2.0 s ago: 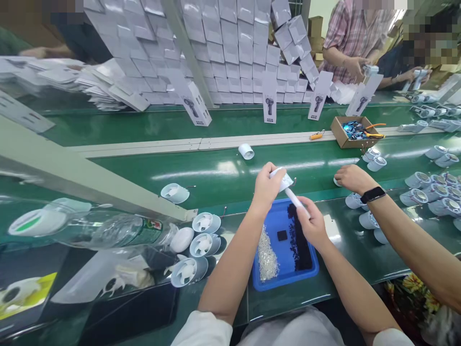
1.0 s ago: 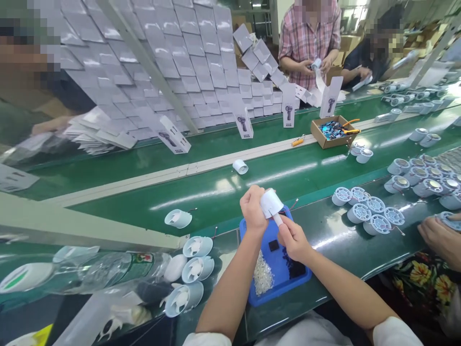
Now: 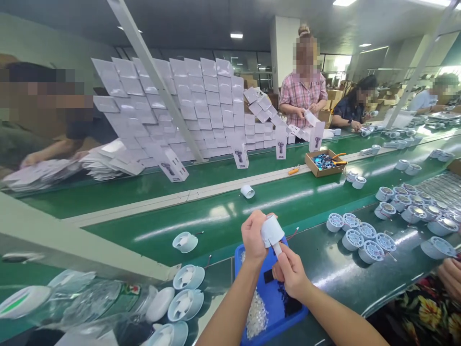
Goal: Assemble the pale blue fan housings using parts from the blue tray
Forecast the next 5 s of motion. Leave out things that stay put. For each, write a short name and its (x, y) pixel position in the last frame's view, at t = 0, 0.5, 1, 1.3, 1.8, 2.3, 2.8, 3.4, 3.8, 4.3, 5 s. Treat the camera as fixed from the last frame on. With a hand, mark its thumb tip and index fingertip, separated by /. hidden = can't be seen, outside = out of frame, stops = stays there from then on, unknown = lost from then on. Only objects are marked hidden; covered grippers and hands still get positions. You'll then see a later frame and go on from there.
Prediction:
pale blue fan housing: (272, 231) (270, 244) (255, 281) (261, 261) (267, 237) (256, 250) (268, 230) (261, 247) (263, 217) (276, 224) (292, 239)
white pen-shaped screwdriver: (278, 251) hidden hidden hidden (269, 267) (270, 264) (271, 260) (289, 269) (303, 276) (313, 283) (308, 270)
left hand: (268, 214)/(260, 233) (266, 222)/(257, 251) (252, 251)/(245, 282) (258, 238)/(245, 272) (271, 215)/(260, 237) (255, 239)/(249, 255) (270, 213)/(259, 232) (265, 252)/(246, 254) (255, 206)/(255, 209) (263, 206)/(267, 214) (294, 228)/(292, 220)
right hand: (278, 253)/(262, 251) (274, 260)/(267, 268) unknown

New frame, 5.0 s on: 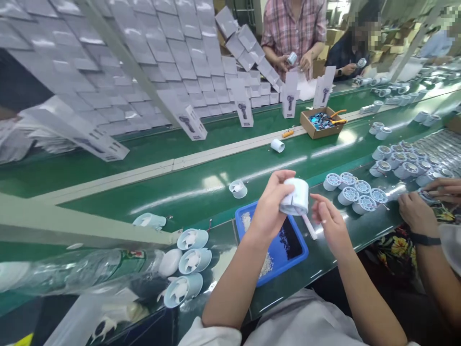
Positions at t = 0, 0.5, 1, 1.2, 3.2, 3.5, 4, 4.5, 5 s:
pale blue fan housing: (294, 196) (323, 225) (339, 215) (358, 224) (362, 225) (351, 226) (350, 234) (345, 231) (369, 206)
pale blue fan housing: (277, 145) (277, 145) (285, 142) (288, 144) hidden hidden (206, 299) stops
pale blue fan housing: (238, 188) (238, 188) (238, 188) (238, 188) (236, 276) (238, 289) (230, 278) stops
left hand: (296, 184)/(292, 178) (323, 207)/(322, 203) (292, 151)/(290, 143) (291, 146)/(290, 140) (259, 264)/(251, 240) (257, 285)/(235, 252) (247, 279)/(221, 253) (275, 272)/(272, 254) (275, 271)/(274, 267)
right hand: (316, 204)/(307, 199) (324, 220)/(316, 218) (340, 226)/(342, 217) (341, 225)/(350, 214) (360, 229)/(355, 225) (362, 217)/(338, 230) (362, 223)/(338, 240) (339, 237)/(348, 225) (357, 211)/(370, 191)

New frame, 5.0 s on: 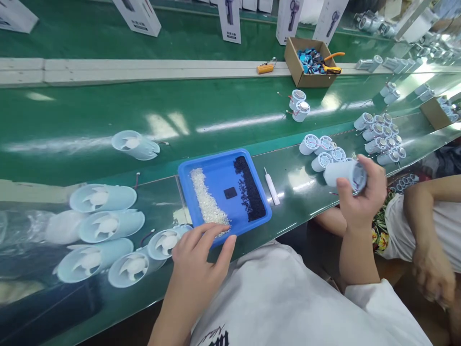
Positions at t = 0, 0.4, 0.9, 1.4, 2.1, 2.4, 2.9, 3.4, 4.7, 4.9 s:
pale blue fan housing: (345, 176) (344, 176) (322, 199) (330, 200) (304, 188) (307, 189) (319, 190) (318, 184) (250, 230) (246, 228)
small white fan blade rotor: hidden (297, 184) (297, 184) (299, 183) (246, 196) (237, 203) (241, 209) (239, 213) hidden hidden
left hand: (229, 237)/(230, 231) (235, 233)/(235, 230) (288, 207)/(287, 203) (296, 187)/(293, 182) (258, 203)/(250, 189) (258, 205)/(244, 192) (262, 211)/(248, 201) (257, 215)/(246, 205) (242, 215)/(244, 210) (236, 215)/(240, 208)
right hand: (332, 180)/(351, 161) (325, 181)/(359, 156) (311, 199)/(330, 191) (321, 202)/(336, 189) (306, 194)/(317, 175) (307, 194)/(324, 175) (314, 188)/(323, 177) (317, 181)/(321, 173) (245, 234)/(232, 231) (242, 232)/(224, 232)

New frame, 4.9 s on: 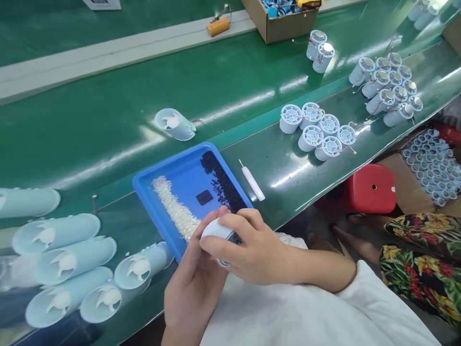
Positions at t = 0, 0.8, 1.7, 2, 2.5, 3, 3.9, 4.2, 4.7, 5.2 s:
pale blue fan housing: (220, 238) (177, 319) outside outside (105, 334) outside outside outside outside outside
white pen-shaped screwdriver: (252, 182) (252, 182) (252, 182) (252, 182) (252, 182) (256, 170) (195, 221) (196, 220) (202, 222) (203, 218)
pale blue fan housing: (175, 124) (175, 124) (157, 119) (97, 147) (95, 212) (70, 223) stops
left hand: (195, 231)/(212, 215) (165, 320)/(178, 252) outside outside/(80, 340) (111, 327)/(101, 313) unknown
right hand: (217, 244)/(192, 249) outside/(132, 324) (98, 137)/(78, 114) (56, 172)/(57, 163) (22, 269)/(59, 229) (256, 173)/(264, 174) (192, 223)/(202, 220) (194, 220)/(201, 219) (202, 222)/(207, 222) (203, 215)/(208, 214)

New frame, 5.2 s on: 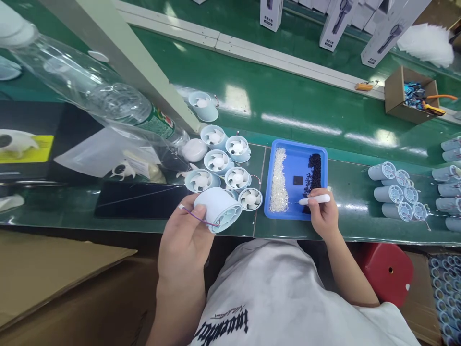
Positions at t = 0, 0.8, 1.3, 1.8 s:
pale blue fan housing: (218, 210) (221, 212) (221, 210) (239, 185)
white pen-shaped screwdriver: (315, 200) (321, 195) (319, 207) (318, 189)
left hand: (210, 204)/(207, 202) (212, 209)/(213, 198) (208, 202)/(211, 194) (230, 176)/(231, 178)
right hand: (311, 198)/(309, 199) (316, 193)/(315, 195) (312, 205)/(313, 205) (314, 188)/(313, 182)

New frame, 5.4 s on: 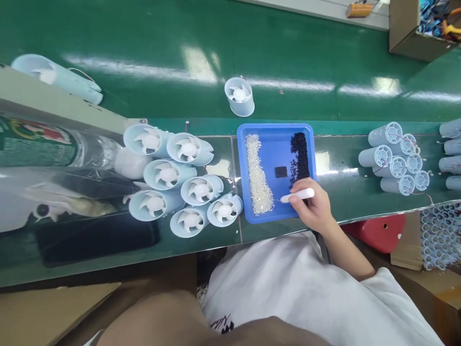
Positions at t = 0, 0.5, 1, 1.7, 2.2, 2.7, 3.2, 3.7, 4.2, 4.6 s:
white pen-shaped screwdriver: (298, 195) (297, 203) (315, 154) (294, 167) (297, 173) (318, 153) (317, 149) (304, 147) (307, 209) (300, 200)
pale blue fan housing: (239, 96) (239, 96) (263, 106) (196, 35) (149, 137) (147, 184) (171, 188) (160, 155) (200, 153) (237, 152)
right hand: (289, 196)/(291, 196) (283, 204)/(286, 204) (313, 150)/(309, 155) (290, 172)/(292, 173) (287, 178)/(289, 171) (311, 149)/(310, 151) (310, 144)/(310, 150) (294, 150)/(299, 153) (301, 213)/(311, 207) (294, 205)/(303, 200)

